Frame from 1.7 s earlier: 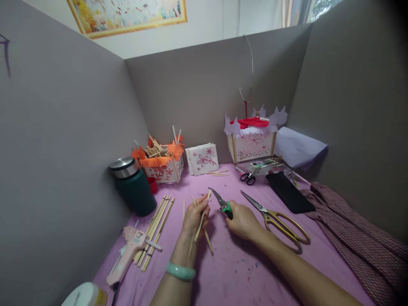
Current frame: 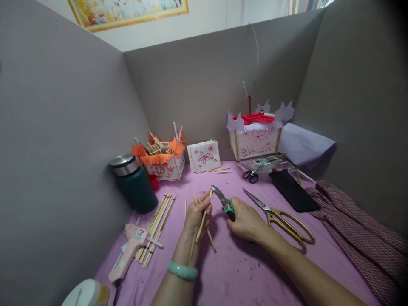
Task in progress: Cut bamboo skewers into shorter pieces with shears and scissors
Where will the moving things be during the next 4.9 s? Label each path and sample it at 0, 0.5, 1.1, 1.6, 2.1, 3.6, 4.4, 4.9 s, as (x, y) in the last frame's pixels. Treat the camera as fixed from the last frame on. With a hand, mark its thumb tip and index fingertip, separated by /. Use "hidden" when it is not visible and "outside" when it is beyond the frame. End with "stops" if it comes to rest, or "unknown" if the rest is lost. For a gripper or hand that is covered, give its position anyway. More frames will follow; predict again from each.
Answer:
green-handled pruning shears: (228, 206) (235, 197) (235, 197) (233, 200) (232, 201) (227, 206) (229, 204) (227, 208)
short bamboo skewer: (204, 216) (184, 213) (185, 211) stops
short bamboo skewer: (205, 224) (183, 222) (200, 211) (206, 214) (206, 219) stops
short bamboo skewer: (206, 224) (184, 223) (200, 212) (207, 215) (212, 218) (206, 219) stops
left hand: (211, 198)/(213, 192) (192, 196)/(193, 199) (199, 186)/(202, 188) (208, 193)/(212, 191) (211, 199)/(210, 199) (213, 201)/(211, 196) stops
right hand: (230, 218)/(230, 210) (232, 207)/(236, 202) (231, 207)/(235, 202) (229, 210)/(232, 203) (227, 212)/(232, 205) (229, 218)/(230, 210) (231, 214)/(231, 208) (230, 220)/(230, 211)

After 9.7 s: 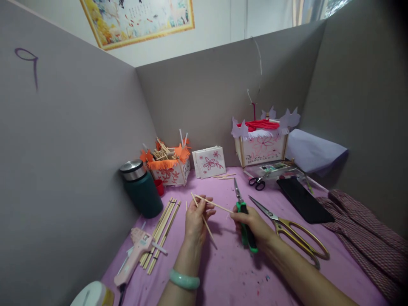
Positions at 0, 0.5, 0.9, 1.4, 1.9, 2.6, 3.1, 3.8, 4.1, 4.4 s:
green-handled pruning shears: (242, 209) (252, 203) (246, 203) (236, 209) (237, 207) (234, 211) stops
short bamboo skewer: (214, 204) (227, 224) (216, 219) (210, 216) (210, 216) (211, 222) (210, 220) stops
short bamboo skewer: (204, 221) (216, 233) (213, 231) (210, 229) stops
left hand: (207, 198)/(204, 197) (227, 216)/(232, 217) (223, 210)/(225, 204) (214, 206)/(216, 205) (214, 207)/(216, 201) stops
right hand: (230, 215)/(235, 214) (245, 211)/(245, 206) (236, 205)/(236, 202) (233, 210)/(230, 211) (233, 215)/(235, 206) (235, 222)/(237, 215) stops

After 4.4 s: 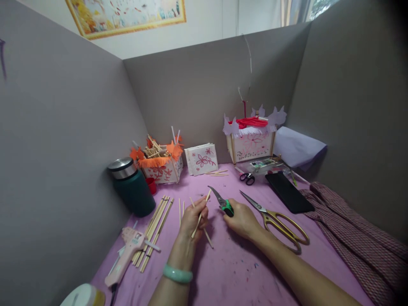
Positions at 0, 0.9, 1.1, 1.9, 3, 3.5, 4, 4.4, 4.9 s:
short bamboo skewer: (201, 215) (200, 216) (200, 216) (175, 212) (174, 223) stops
short bamboo skewer: (202, 224) (201, 223) (201, 222) (178, 216) (213, 225) (206, 222) (203, 225) (202, 227) (201, 223)
left hand: (209, 201)/(210, 197) (208, 200)/(209, 197) (208, 201)/(210, 197) (181, 206)/(180, 206) (215, 206)/(213, 203) (211, 206)/(209, 196) (212, 203)/(210, 201) (212, 204)/(210, 201) (209, 204)/(207, 197)

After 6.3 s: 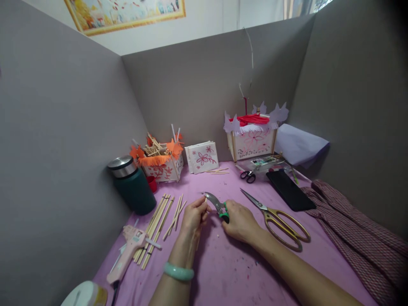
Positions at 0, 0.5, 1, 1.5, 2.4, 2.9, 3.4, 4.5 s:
green-handled pruning shears: (222, 210) (231, 200) (236, 198) (231, 204) (230, 203) (228, 204) stops
short bamboo skewer: (201, 221) (201, 213) (215, 201) (221, 227) (207, 214) stops
left hand: (209, 203)/(208, 197) (204, 195)/(204, 193) (207, 198)/(209, 199) (229, 213)/(231, 220) (212, 205)/(215, 198) (213, 201)/(215, 197) stops
right hand: (225, 219)/(226, 212) (227, 208)/(230, 206) (229, 204)/(229, 203) (227, 215)/(231, 209) (231, 213)/(232, 207) stops

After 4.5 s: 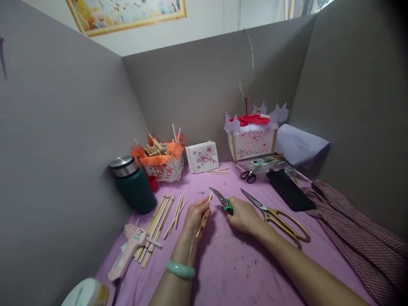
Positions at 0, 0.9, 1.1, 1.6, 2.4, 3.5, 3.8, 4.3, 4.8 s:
green-handled pruning shears: (226, 205) (227, 205) (227, 206) (226, 204) (227, 204) (226, 205) (228, 202) (239, 193) (235, 195)
short bamboo skewer: (204, 215) (206, 216) (205, 216) (203, 213) (204, 213) (203, 215) (204, 213) (197, 207) (177, 210)
left hand: (211, 200)/(212, 196) (213, 200)/(213, 195) (213, 199)/(213, 195) (210, 200)/(210, 195) (211, 199)/(213, 195) (212, 199)/(214, 194) (211, 199)/(213, 193) (201, 195)/(201, 193) (181, 210)/(180, 205)
right hand: (230, 213)/(230, 208) (229, 216)/(229, 208) (230, 216)/(230, 208) (228, 211)/(230, 207) (227, 212)/(230, 207) (228, 216)/(229, 207) (226, 210)/(229, 205) (232, 197)/(228, 187) (227, 201)/(226, 191)

